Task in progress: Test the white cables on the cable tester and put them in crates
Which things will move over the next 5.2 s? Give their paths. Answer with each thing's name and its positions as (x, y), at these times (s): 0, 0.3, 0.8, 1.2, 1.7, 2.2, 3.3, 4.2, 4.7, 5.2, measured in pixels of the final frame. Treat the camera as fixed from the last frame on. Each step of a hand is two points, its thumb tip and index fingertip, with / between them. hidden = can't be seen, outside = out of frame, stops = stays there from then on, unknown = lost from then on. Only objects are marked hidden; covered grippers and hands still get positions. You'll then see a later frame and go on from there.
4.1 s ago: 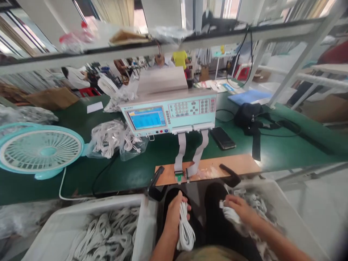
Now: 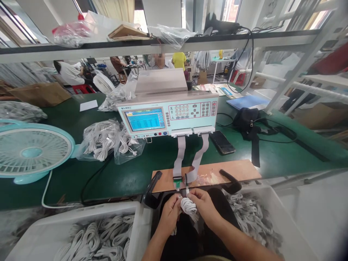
coiled white cable: (174, 229) (176, 226) (178, 223) (177, 217) (178, 217) (184, 234) (201, 236) (190, 211) (191, 209) (188, 208)
left hand: (182, 197)/(184, 205) (180, 195)/(182, 205) (179, 193)/(182, 203) (179, 190)/(182, 198) (180, 188)/(180, 199) (176, 196)/(179, 208) (196, 229)/(201, 230) (185, 210)/(187, 202) (184, 198)/(188, 202) (181, 195)/(184, 201)
right hand: (187, 194)/(189, 200) (187, 192)/(188, 199) (188, 192)/(185, 195) (188, 191)/(183, 195) (186, 192)/(185, 199) (241, 217)/(246, 218) (201, 224)/(196, 209) (189, 195)/(185, 200) (188, 194)/(185, 199) (187, 192)/(183, 196)

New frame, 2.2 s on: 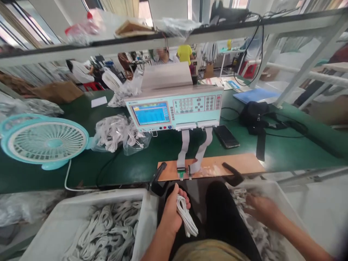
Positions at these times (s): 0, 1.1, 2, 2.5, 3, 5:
coiled white cable: (186, 217) (202, 220) (192, 198) (193, 196) (190, 195) (185, 195)
left hand: (179, 184)/(182, 195) (198, 214)/(202, 215) (187, 197)/(189, 190) (187, 186)/(190, 190) (184, 184)/(187, 189) unknown
right hand: (242, 206)/(247, 208) (203, 210)/(198, 197) (191, 183)/(188, 188) (190, 182)/(188, 187) (189, 180)/(185, 184) (187, 187)/(188, 185)

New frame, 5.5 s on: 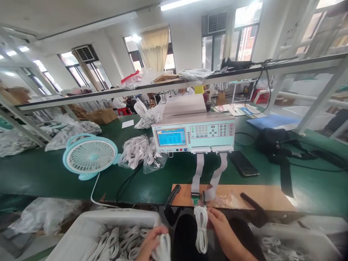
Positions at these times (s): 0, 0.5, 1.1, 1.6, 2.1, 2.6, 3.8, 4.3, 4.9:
coiled white cable: (201, 228) (205, 234) hidden hidden hidden hidden hidden hidden hidden
coiled white cable: hidden (201, 256) outside (226, 245) (222, 249) outside (205, 223) stops
coiled white cable: hidden (190, 256) outside outside outside outside hidden outside (196, 256)
right hand: (204, 209)/(204, 218) (204, 211)/(205, 220) outside (228, 239)/(222, 245) (222, 242)/(221, 226) (217, 257)/outside (207, 211)/(208, 218) (206, 209)/(207, 217) (205, 208)/(203, 216)

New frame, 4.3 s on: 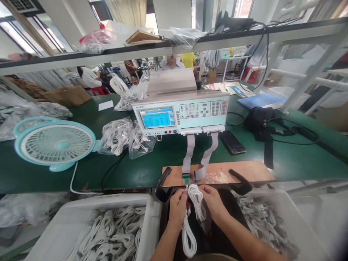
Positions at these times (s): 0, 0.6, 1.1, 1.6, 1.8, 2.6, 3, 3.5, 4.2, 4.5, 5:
coiled white cable: (188, 236) (187, 229) (190, 225) (195, 250) (212, 248) (203, 229) (198, 216) (197, 203) stops
left hand: (188, 191)/(191, 197) (189, 188)/(191, 196) (189, 186)/(189, 195) (189, 195)/(194, 202) (200, 197)/(204, 200) (198, 213)/(195, 204) (195, 202)/(195, 203) (191, 194)/(191, 192) (188, 191)/(188, 200) (188, 190)/(190, 198) (188, 190)/(190, 197)
right hand: (197, 188)/(198, 195) (195, 188)/(193, 194) (195, 189)/(196, 196) (240, 223)/(243, 227) (214, 225)/(212, 230) (200, 217)/(203, 224) (198, 205)/(198, 208) (197, 191)/(198, 197) (196, 189)/(196, 194) stops

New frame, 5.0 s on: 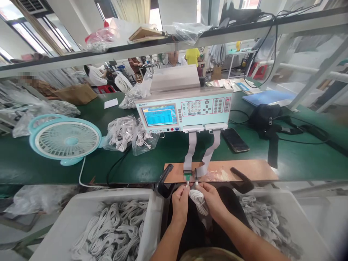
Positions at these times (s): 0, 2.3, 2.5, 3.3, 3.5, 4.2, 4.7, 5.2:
coiled white cable: hidden hidden (185, 216) (200, 230) (207, 223) (196, 216) (202, 213) (199, 205)
coiled white cable: hidden hidden (184, 231) (191, 235) (203, 241) (183, 250) (184, 236) (186, 225)

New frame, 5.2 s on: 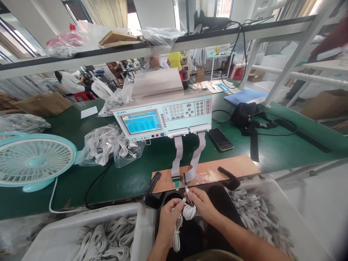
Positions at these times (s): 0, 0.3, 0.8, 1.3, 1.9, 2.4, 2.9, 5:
coiled white cable: (177, 236) (173, 220) (176, 227) (179, 227) (175, 227) (177, 228) (183, 233) hidden
left hand: (184, 199)/(185, 205) (181, 199)/(184, 211) (179, 193)/(182, 200) (178, 194)/(182, 198) (179, 190)/(182, 199) (179, 188)/(180, 198) (182, 200)/(188, 206) (169, 184)/(169, 181)

